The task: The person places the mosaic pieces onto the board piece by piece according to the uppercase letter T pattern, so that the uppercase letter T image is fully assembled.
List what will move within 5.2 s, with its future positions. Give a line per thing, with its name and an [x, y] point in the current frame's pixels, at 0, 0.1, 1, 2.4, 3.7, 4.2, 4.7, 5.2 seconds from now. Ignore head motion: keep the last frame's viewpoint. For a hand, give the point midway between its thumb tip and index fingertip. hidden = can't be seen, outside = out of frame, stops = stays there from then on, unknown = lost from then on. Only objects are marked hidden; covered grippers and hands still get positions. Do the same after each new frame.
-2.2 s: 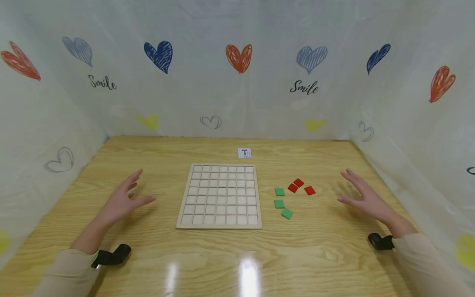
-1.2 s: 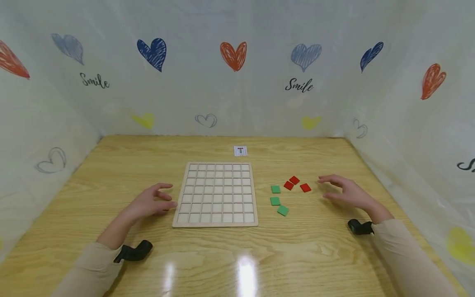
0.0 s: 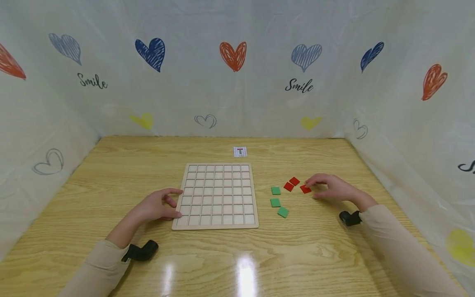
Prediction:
red square mosaic tile: [305, 189] [305, 189] [305, 190] [286, 182] [265, 178] [254, 176] [244, 175] [234, 175]
right hand: [308, 194] [307, 194] [304, 193] [286, 184] [263, 180] [252, 178] [242, 176] [232, 176]

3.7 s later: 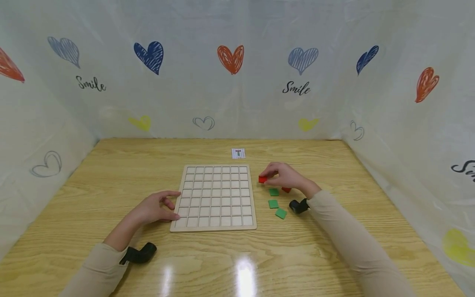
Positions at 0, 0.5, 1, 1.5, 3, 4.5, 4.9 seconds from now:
red square mosaic tile: [263, 179] [252, 177] [242, 176] [232, 176] [210, 176] stops
right hand: [261, 181] [250, 179] [240, 178] [230, 178] [206, 178] [207, 179] [212, 182]

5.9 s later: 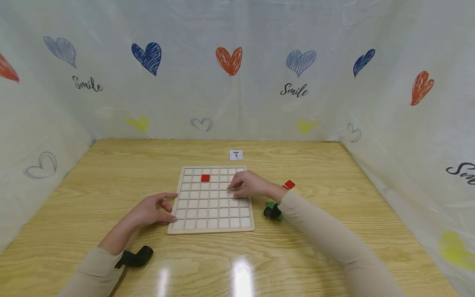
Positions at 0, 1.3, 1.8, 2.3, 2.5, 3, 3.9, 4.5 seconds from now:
right hand: [227, 195] [259, 196] [272, 193] [282, 189] [285, 188] [289, 187] [289, 186] [282, 182]

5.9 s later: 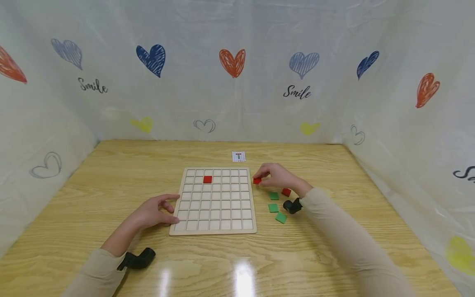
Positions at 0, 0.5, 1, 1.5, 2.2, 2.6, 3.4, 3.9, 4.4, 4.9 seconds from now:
red square mosaic tile: [257, 181] [247, 179] [240, 177] [234, 175] [220, 177] stops
right hand: [255, 182] [245, 181] [237, 180] [231, 176] [216, 179] [213, 181] [218, 180] [226, 182] [233, 186] [243, 187]

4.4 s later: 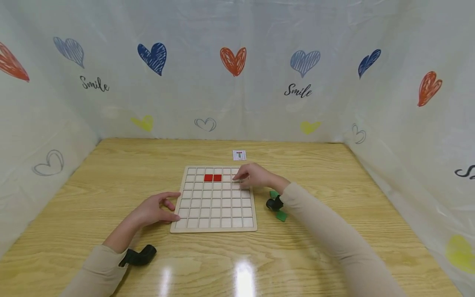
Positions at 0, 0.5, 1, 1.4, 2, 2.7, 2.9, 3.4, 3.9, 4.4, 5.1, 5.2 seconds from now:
red square mosaic tile: [287, 190] [287, 190] [287, 190] hidden hidden [288, 190] [288, 191] [287, 191] [286, 190] [285, 190] [273, 187] [271, 186]
right hand: [234, 184] [244, 185] [253, 186] [261, 189] [272, 190] [284, 193] [286, 194] [285, 194] [283, 193] [282, 193] [270, 188] [268, 187]

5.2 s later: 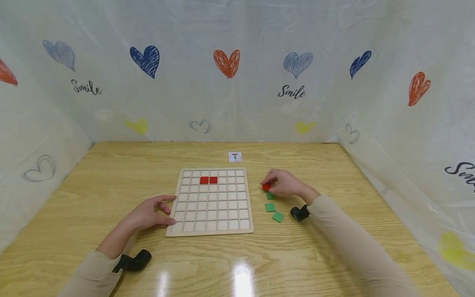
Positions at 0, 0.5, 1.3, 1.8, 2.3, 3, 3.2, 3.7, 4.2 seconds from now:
red square mosaic tile: [266, 187] [257, 183] [247, 182] [240, 179] [231, 177] [222, 180] stops
right hand: [264, 189] [255, 186] [244, 185] [236, 181] [228, 179] [219, 181] [218, 182] [219, 181] [226, 186]

